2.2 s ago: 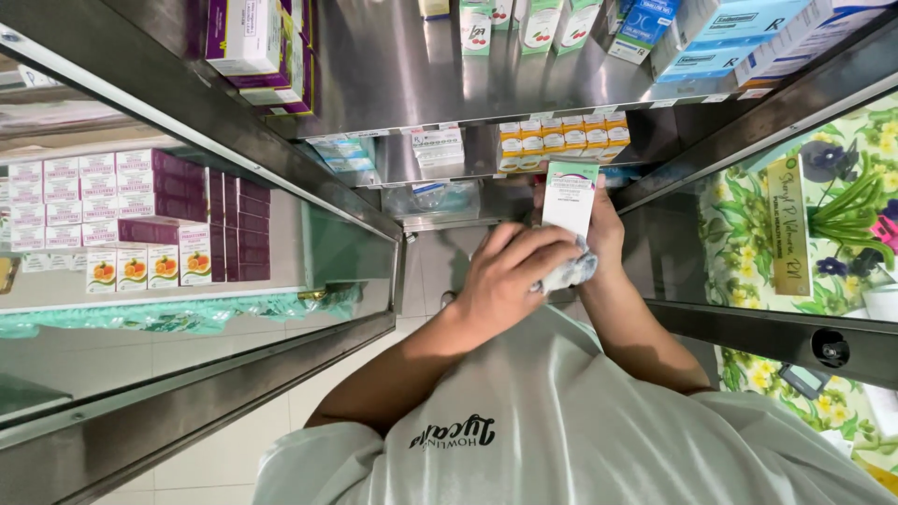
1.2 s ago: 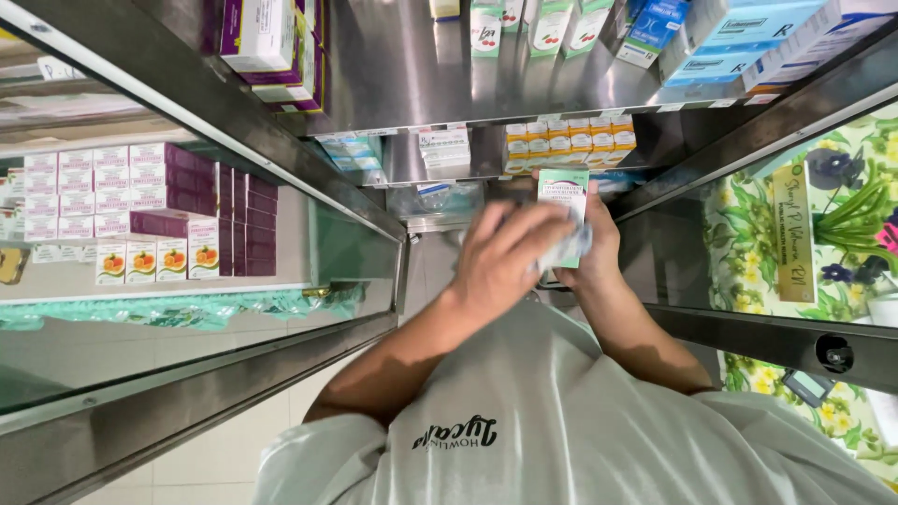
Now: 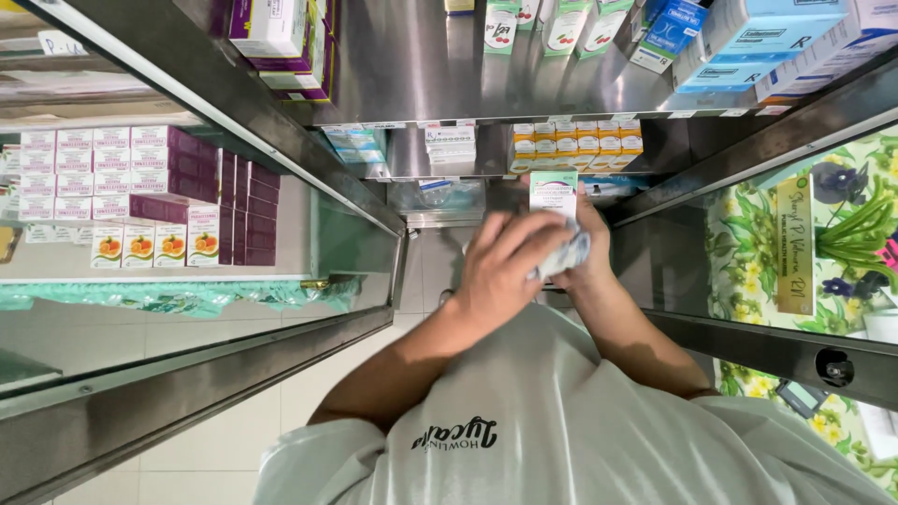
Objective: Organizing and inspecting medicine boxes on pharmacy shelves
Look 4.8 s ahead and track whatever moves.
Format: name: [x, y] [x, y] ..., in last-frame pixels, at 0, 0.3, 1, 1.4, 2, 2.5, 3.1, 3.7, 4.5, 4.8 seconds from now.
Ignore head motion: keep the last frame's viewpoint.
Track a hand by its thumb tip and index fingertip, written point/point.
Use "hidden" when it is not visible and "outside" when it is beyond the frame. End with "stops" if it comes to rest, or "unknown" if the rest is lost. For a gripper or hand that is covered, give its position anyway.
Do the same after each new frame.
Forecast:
crumpled white-grey cloth: [564, 255] [559, 275] [575, 250] [580, 247] [577, 262] [573, 238] [578, 250] [560, 239] [805, 106] outside
green-white cherry medicine box: [553, 210] [551, 216] [567, 198] [571, 200] [571, 207] [565, 218] [568, 198] [639, 189] outside outside
left hand: [546, 256]/[569, 233] [543, 267]/[565, 254] [563, 247]/[585, 228] [562, 256]/[586, 226] [556, 260]/[586, 240] [552, 232]/[583, 211] [563, 249]/[585, 228] [597, 241]/[586, 194] [882, 116]/[868, 14] outside
right hand: [578, 182]/[536, 191] [594, 195]/[529, 192] [595, 175]/[537, 181] [602, 173]/[537, 191] [596, 188]/[559, 196] [591, 191]/[548, 182] [601, 191]/[565, 207] [675, 160]/[611, 153] [849, 125]/outside outside

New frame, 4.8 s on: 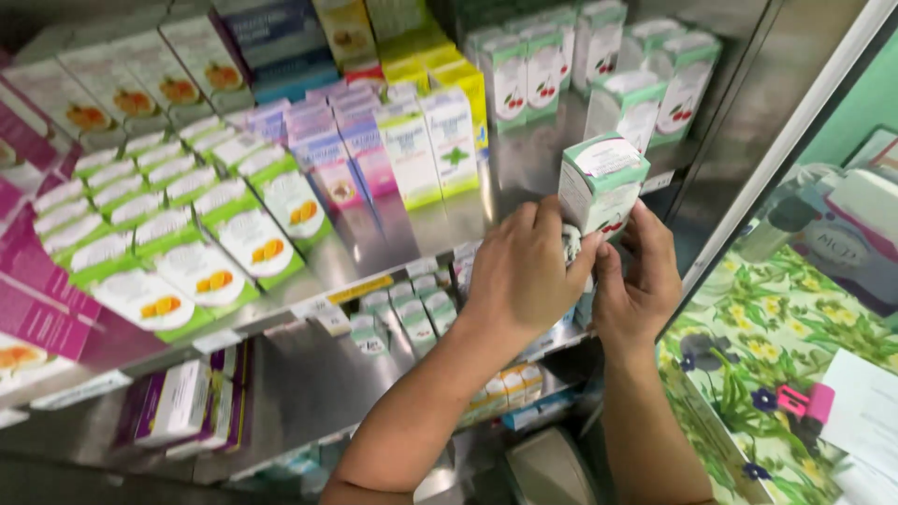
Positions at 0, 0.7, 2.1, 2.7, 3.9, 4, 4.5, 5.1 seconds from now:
crumpled white-grey cloth: [570, 244] [566, 190] [406, 441] [415, 313] [380, 481] [383, 490] [398, 495] [411, 498]
green-white cherry medicine box: [600, 188] [589, 142] hidden hidden hidden hidden hidden hidden
green-white cherry medicine box: [441, 310] [441, 310] [441, 310] [393, 271] [338, 472] [339, 473] [333, 475] [357, 473]
left hand: [594, 245]/[554, 206] [588, 190]/[543, 170] [403, 448]/[392, 416] [420, 318]/[409, 288] [390, 490]/[379, 467] [388, 495]/[384, 475] outside/[401, 483] outside/[407, 490]
right hand: [606, 242]/[642, 209] [594, 188]/[626, 158] [459, 400]/[459, 376] [428, 301]/[431, 275] [412, 430]/[395, 420] [415, 433]/[397, 425] [411, 436]/[394, 431] [429, 440]/[413, 429]

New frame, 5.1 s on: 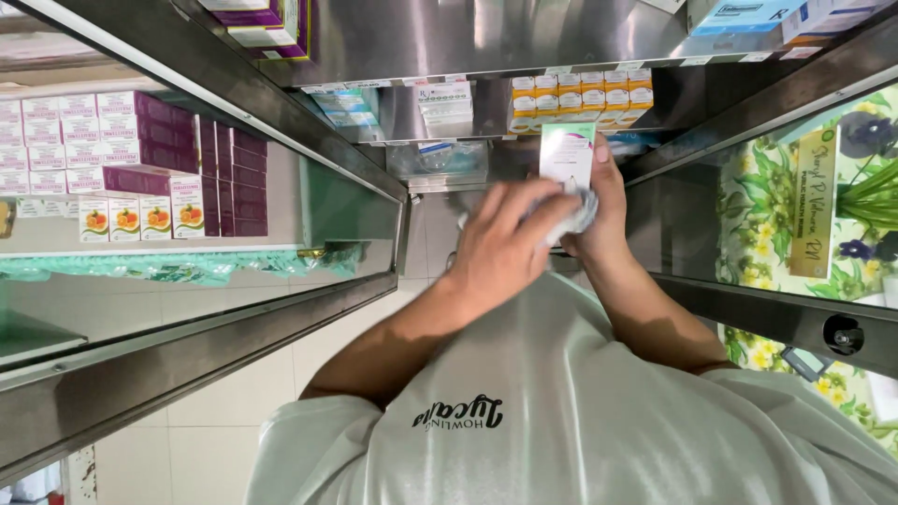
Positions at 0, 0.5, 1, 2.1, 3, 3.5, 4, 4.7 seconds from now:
crumpled white-grey cloth: [572, 213] [580, 223] [584, 221] [590, 170] [573, 220] [580, 220] [594, 223] [582, 217]
left hand: [548, 224]/[573, 204] [554, 231]/[582, 211] [560, 229]/[588, 209] [563, 187]/[589, 163] [547, 219]/[576, 203] [567, 220]/[584, 205] [582, 233]/[597, 207] [570, 230]/[583, 204]
right hand: [597, 154]/[571, 135] [605, 154]/[576, 140] [602, 148]/[567, 144] [599, 149]/[572, 133] [602, 160]/[565, 128] [589, 145]/[550, 148] [592, 143]/[551, 148] [591, 158]/[558, 159]

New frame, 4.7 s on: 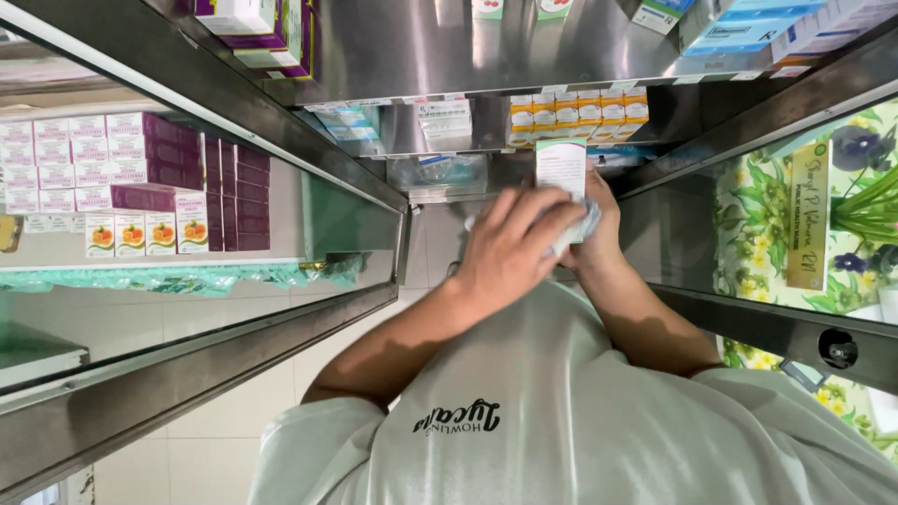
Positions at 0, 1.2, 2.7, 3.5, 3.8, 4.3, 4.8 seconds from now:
crumpled white-grey cloth: [577, 224] [579, 234] [566, 198] [573, 217] [570, 207] [548, 245] [562, 205]
left hand: [565, 237]/[577, 212] [572, 241]/[584, 219] [555, 210]/[570, 180] [560, 229]/[576, 201] [561, 222]/[574, 191] [538, 242]/[556, 225] [553, 207]/[567, 186]
right hand: [585, 166]/[553, 168] [589, 177]/[564, 177] [565, 172]/[539, 175] [586, 161]/[558, 164] [591, 155]/[565, 155] [617, 146]/[537, 157] [576, 147]/[552, 161]

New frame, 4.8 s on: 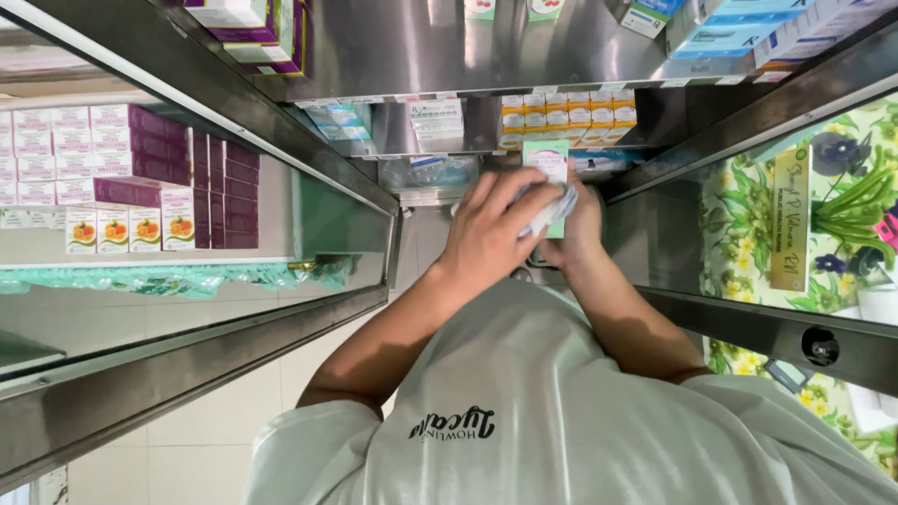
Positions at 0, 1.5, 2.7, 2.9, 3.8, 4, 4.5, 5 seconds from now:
crumpled white-grey cloth: [551, 210] [567, 231] [779, 125] outside outside outside outside [657, 158]
green-white cherry medicine box: [546, 182] [563, 199] [816, 58] outside outside outside outside outside
left hand: [543, 213]/[556, 192] [557, 236]/[574, 216] [859, 116]/[810, 99] outside unknown
right hand: [564, 158]/[541, 170] [602, 178]/[554, 197] [788, 174]/[863, 124] [884, 109]/outside outside outside outside [742, 171]/[792, 110]

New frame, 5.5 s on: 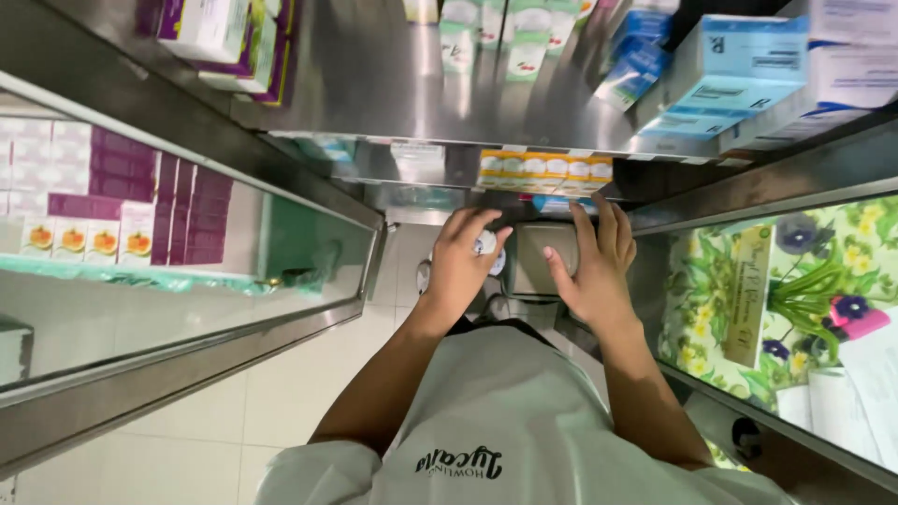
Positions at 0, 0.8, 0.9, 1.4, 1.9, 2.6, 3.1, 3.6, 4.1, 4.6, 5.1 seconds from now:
crumpled white-grey cloth: [488, 248] [395, 108] [404, 107] [390, 152] [422, 232] [452, 295] [457, 308] [463, 288] [482, 243] [476, 220] [461, 246]
cherry medicine box with handwritten marking: [457, 39] [416, 40] [418, 48] [405, 115] [448, 220] [436, 255] [436, 257] [458, 249] [445, 260] stops
left hand: [510, 229]/[499, 213] [415, 95]/[399, 70] [415, 80]/[405, 55] [407, 132]/[401, 116] [422, 253]/[409, 215] [447, 302]/[451, 285] [441, 310]/[453, 296] [458, 296]/[460, 276] [475, 265]/[475, 227] [458, 241]/[474, 204] [456, 266]/[463, 235]
right hand: [548, 252]/[573, 206] [438, 102]/[462, 68] [434, 94]/[462, 56] [419, 146]/[447, 119] [464, 224]/[468, 210] [496, 249]/[471, 210] [499, 257]/[479, 200] [521, 252]/[498, 208] [498, 251]/[479, 207] stops

